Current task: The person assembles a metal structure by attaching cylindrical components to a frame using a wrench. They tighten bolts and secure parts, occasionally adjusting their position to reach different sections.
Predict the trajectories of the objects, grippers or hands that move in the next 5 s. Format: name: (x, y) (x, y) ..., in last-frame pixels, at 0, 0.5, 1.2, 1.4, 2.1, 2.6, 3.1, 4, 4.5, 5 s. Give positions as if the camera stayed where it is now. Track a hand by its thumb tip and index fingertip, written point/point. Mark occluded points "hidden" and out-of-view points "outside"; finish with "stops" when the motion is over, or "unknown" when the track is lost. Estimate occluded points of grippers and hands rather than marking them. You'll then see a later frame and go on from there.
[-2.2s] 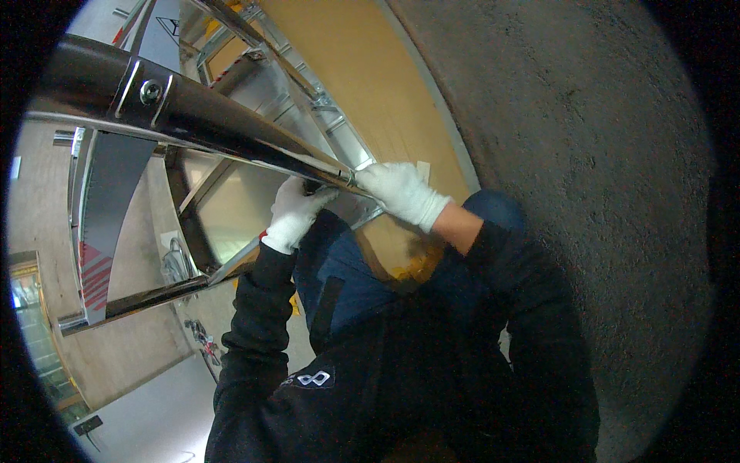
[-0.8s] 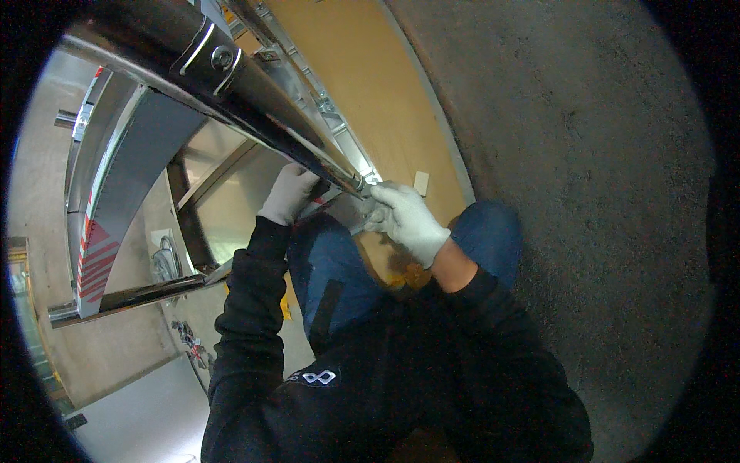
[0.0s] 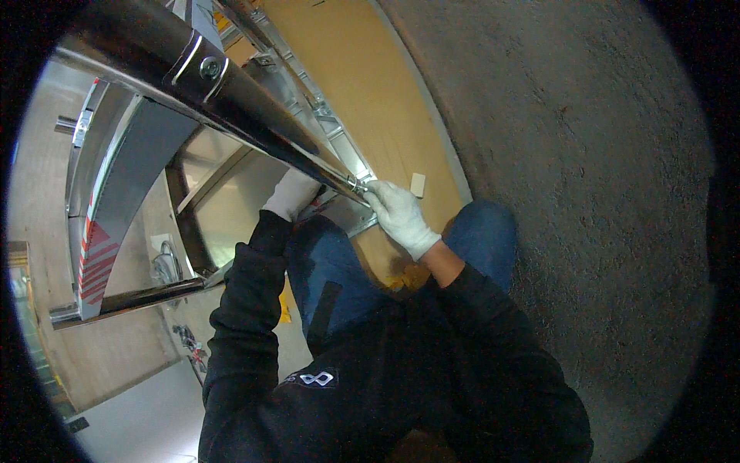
wrench with red and black handle: (319, 196) (312, 201) (306, 204) (307, 205) (304, 205) (305, 203) (309, 202) stops
small metal hex key: (363, 188) (356, 186) (355, 190) (355, 191) (348, 189) (343, 187) (367, 193) (355, 190) (352, 189) (349, 183)
left hand: (323, 173)/(322, 172) (314, 177)/(316, 180) (307, 178)/(311, 178) (309, 179)/(315, 179) (307, 179)/(314, 179) (310, 181)/(317, 180) (305, 182)/(307, 182) (312, 186)/(313, 183) (316, 185)/(320, 179) (310, 185)/(310, 182)
right hand: (366, 198)/(366, 189) (363, 196)/(361, 187) (360, 197)/(358, 189) (361, 198)/(358, 189) (355, 197)/(353, 188) (353, 183)/(349, 186) (371, 196)/(362, 197) (358, 199)/(358, 190) (356, 197)/(356, 189) (359, 179)/(352, 182)

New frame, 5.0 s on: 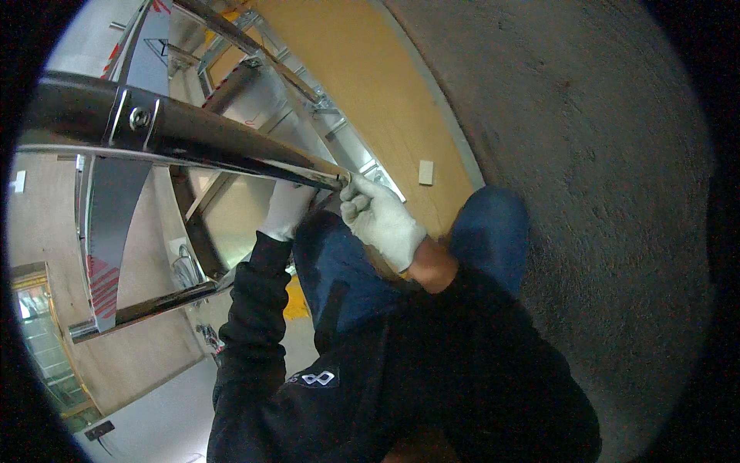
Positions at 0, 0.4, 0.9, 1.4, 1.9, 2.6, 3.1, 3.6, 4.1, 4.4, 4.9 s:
small metal hex key: (348, 179) (369, 187) (359, 184) (353, 182) (352, 183) (349, 181) (348, 183) (351, 183) (344, 182) (346, 181) (353, 184)
right hand: (358, 174)/(351, 178) (372, 192)/(372, 188) (359, 190)/(361, 184) (365, 189)/(360, 183) (355, 190)/(358, 185) (360, 191)/(357, 186) (352, 188)/(351, 189) (356, 189)/(355, 185) (353, 177)/(345, 181) (355, 177)/(346, 184) (359, 185)/(354, 184)

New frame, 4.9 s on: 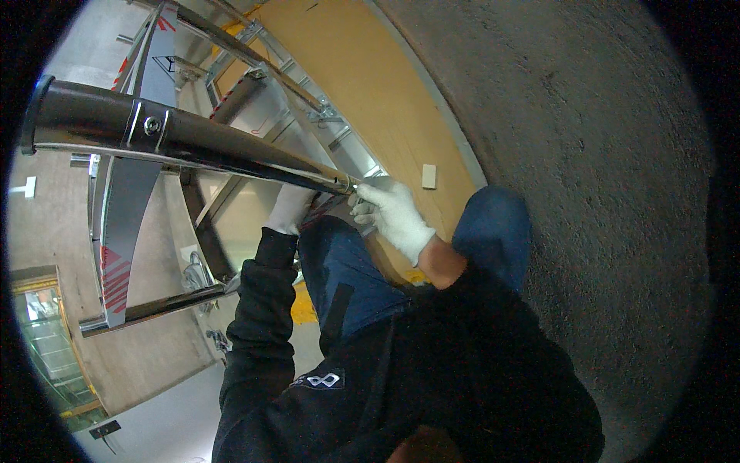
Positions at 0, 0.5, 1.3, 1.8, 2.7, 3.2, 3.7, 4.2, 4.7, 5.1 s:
right hand: (361, 188)/(356, 188) (357, 199)/(357, 191) (357, 175)/(357, 184) (355, 184)/(360, 161) (361, 182)/(363, 177) (369, 194)/(370, 187) (361, 193)/(365, 189) (360, 192)/(363, 185) (352, 181)/(348, 186) (360, 187)/(355, 188)

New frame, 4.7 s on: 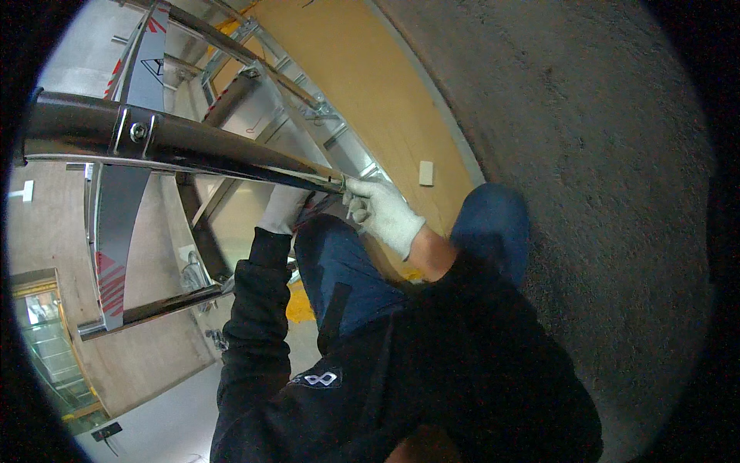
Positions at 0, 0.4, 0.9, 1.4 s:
right hand: (349, 179)/(345, 185) (357, 186)/(352, 186) (357, 192)/(356, 188) (355, 191)/(356, 184)

